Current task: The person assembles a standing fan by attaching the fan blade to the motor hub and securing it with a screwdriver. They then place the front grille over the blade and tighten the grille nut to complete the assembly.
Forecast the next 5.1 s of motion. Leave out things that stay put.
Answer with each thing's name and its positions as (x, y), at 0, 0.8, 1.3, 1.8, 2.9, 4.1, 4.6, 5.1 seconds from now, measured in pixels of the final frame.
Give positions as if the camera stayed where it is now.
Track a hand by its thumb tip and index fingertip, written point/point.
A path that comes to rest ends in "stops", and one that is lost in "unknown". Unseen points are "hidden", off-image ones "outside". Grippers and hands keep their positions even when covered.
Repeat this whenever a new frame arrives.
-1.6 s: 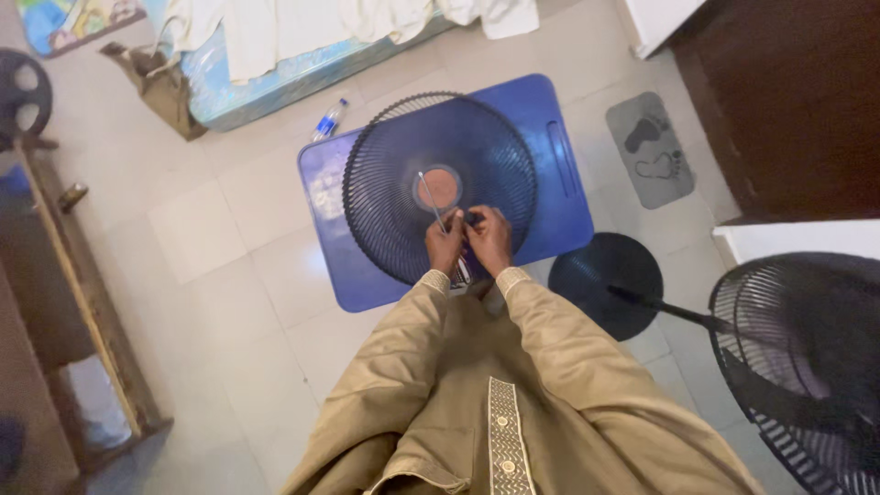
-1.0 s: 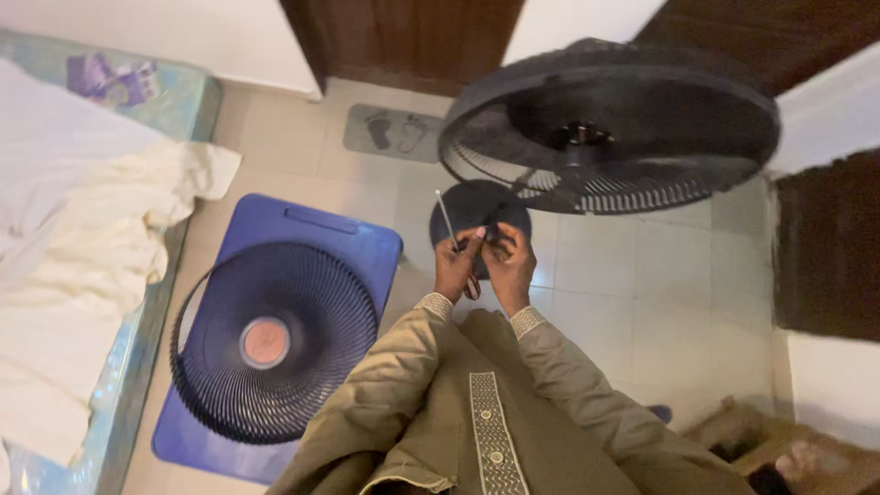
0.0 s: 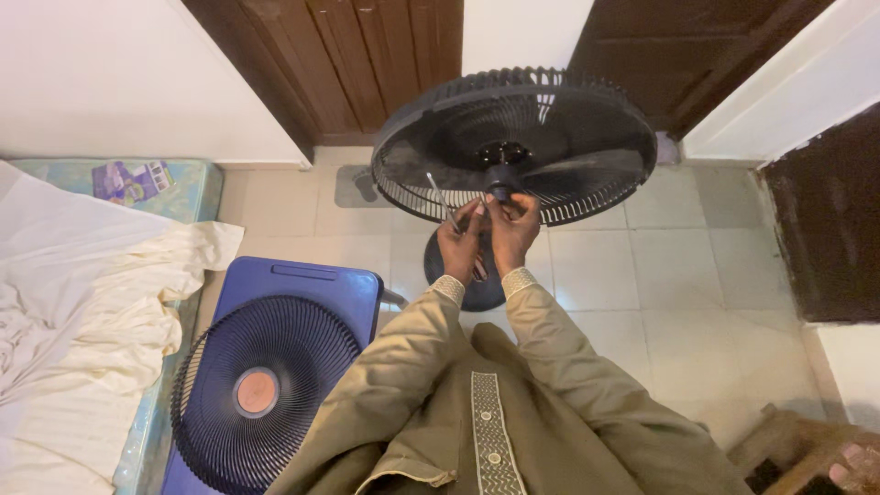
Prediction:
screwdriver with red and white handle: (458, 228) (466, 217) (467, 216) (469, 214) (474, 216) (473, 217) (473, 217) (465, 203)
left hand: (480, 209)/(481, 200) (484, 204)/(489, 200) (484, 208)/(486, 196) (483, 212)/(484, 198) (488, 207)/(489, 198) (489, 208)/(492, 198) (484, 213)/(491, 199) (488, 186)/(478, 170)
right hand: (492, 199)/(512, 198) (500, 193)/(507, 199) (502, 197)/(505, 199) (503, 199)/(505, 196) (510, 193)/(504, 199) (512, 196)/(500, 201) (500, 198)/(498, 203) (508, 193)/(493, 204)

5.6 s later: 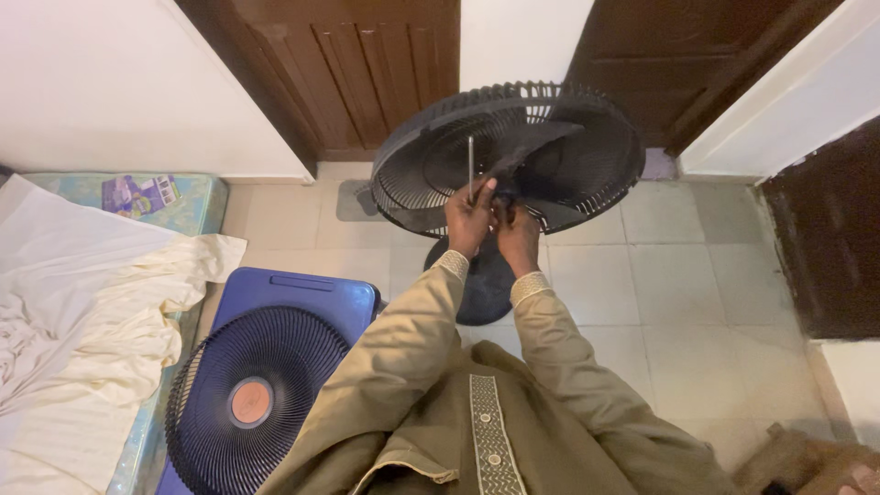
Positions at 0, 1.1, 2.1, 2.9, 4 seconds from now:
screwdriver with red and white handle: (470, 199) (466, 200) (463, 204) (456, 218) (448, 228)
left hand: (493, 184)/(494, 179) (485, 186)/(485, 187) (482, 185)/(478, 188) (472, 199)/(464, 183) (460, 207)/(462, 195)
right hand: (497, 203)/(502, 215) (496, 202)/(489, 212) stops

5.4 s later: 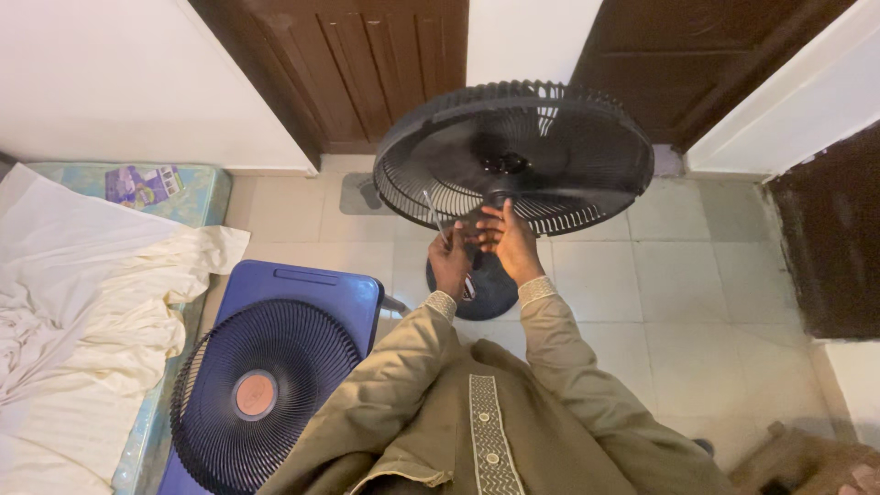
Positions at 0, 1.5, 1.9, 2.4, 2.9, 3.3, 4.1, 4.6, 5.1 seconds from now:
screwdriver with red and white handle: (447, 243) (445, 247) (446, 246) (447, 246) (446, 245) (459, 197) (433, 209) (403, 243) (393, 253)
left hand: (458, 223)/(469, 228) (455, 226)/(466, 230) (457, 226)/(467, 229) (458, 227)/(468, 232) (458, 221)/(468, 226) (486, 177)/(473, 169) (441, 181)/(431, 155) (394, 222)/(406, 220) (381, 234)/(379, 225)
right hand: (511, 202)/(486, 211) (507, 202)/(489, 209) (513, 205)/(490, 213) (512, 205)/(492, 212) (513, 203)/(492, 210) (507, 203)/(489, 212) (613, 225)/(572, 219) (606, 203)/(575, 166) (475, 233)/(458, 227)

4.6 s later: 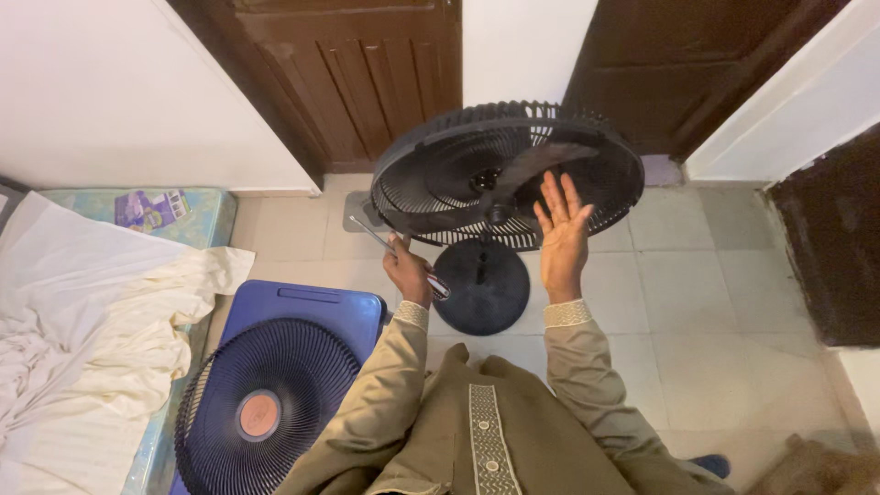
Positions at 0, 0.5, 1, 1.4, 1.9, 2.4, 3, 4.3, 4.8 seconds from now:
left hand: (390, 235)/(403, 232) (378, 247)/(377, 239) (390, 235)/(394, 220) (398, 227)/(402, 212) (380, 246)/(375, 239) (379, 247)/(382, 232) (378, 230)/(386, 214) (378, 246)/(378, 239) (375, 239)/(379, 223)
right hand: (595, 210)/(564, 174) (469, 243)/(453, 238) (540, 230)/(550, 224) (571, 225)/(557, 215) (545, 196)/(521, 165) (489, 238)/(464, 244) (572, 237)/(553, 228) (466, 243)/(446, 250) (578, 238)/(555, 238)

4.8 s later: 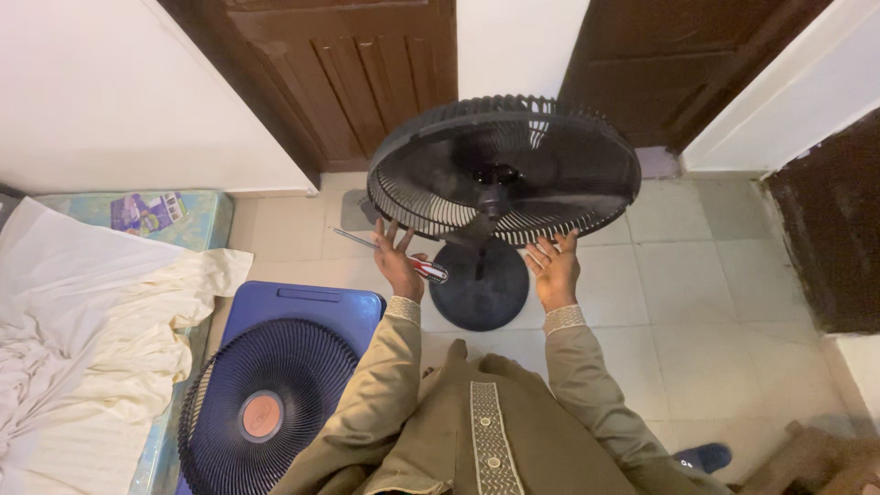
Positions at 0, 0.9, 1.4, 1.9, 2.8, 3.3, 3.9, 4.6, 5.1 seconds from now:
screwdriver with red and white handle: (393, 253) (398, 246) (375, 254) (383, 249) (370, 248) (366, 268) (366, 299) (305, 379) (224, 447)
left hand: (375, 235)/(379, 219) (379, 223)/(389, 206) (358, 234)/(355, 219) (369, 230)/(369, 213) (354, 225)/(361, 208) (352, 249)/(355, 233) (356, 276)/(361, 263) (327, 364)/(333, 354) (258, 426)/(252, 426)
right hand: (578, 235)/(555, 235) (574, 220)/(554, 201) (518, 207)/(494, 184) (516, 238)/(502, 242) (573, 208)/(563, 187) (456, 219)/(444, 198) (407, 285)/(403, 277) (346, 378)/(331, 367) (294, 334)/(300, 324)

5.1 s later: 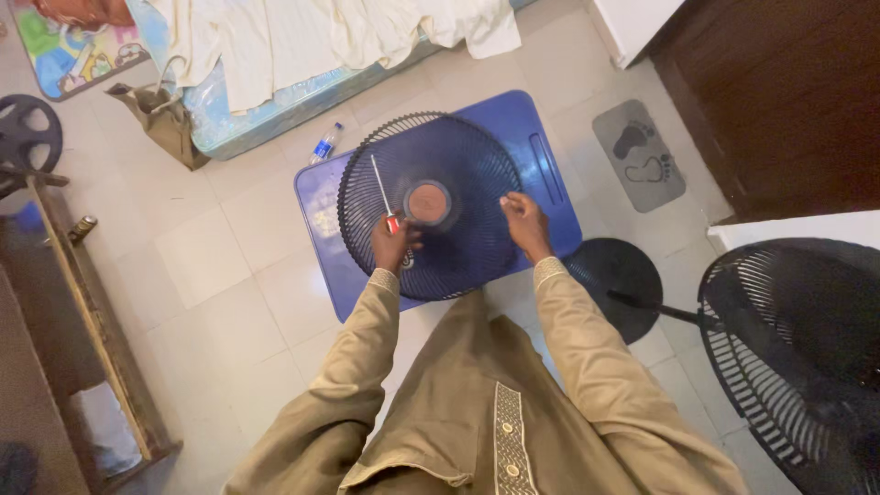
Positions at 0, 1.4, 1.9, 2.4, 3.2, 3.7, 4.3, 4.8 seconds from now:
screwdriver with red and white handle: (390, 214) (379, 187) (391, 169) (410, 174) (403, 186) (403, 199) stops
black front fan grille with orange center: (429, 205) (470, 198) (490, 198) (503, 204) (559, 236) (607, 291) (798, 392) (831, 392)
left hand: (406, 214)/(400, 204) (391, 190)/(385, 178) (406, 166)/(405, 167) (430, 156)/(424, 156) (410, 177)/(393, 165) (514, 160)/(526, 161) (674, 187)/(691, 182) (703, 186)/(715, 181)
right hand: (502, 198)/(508, 193) (551, 198)/(566, 208) (548, 226)/(593, 222) (567, 242)/(605, 236) (618, 298)/(654, 281) (670, 393)/(720, 380) outside outside

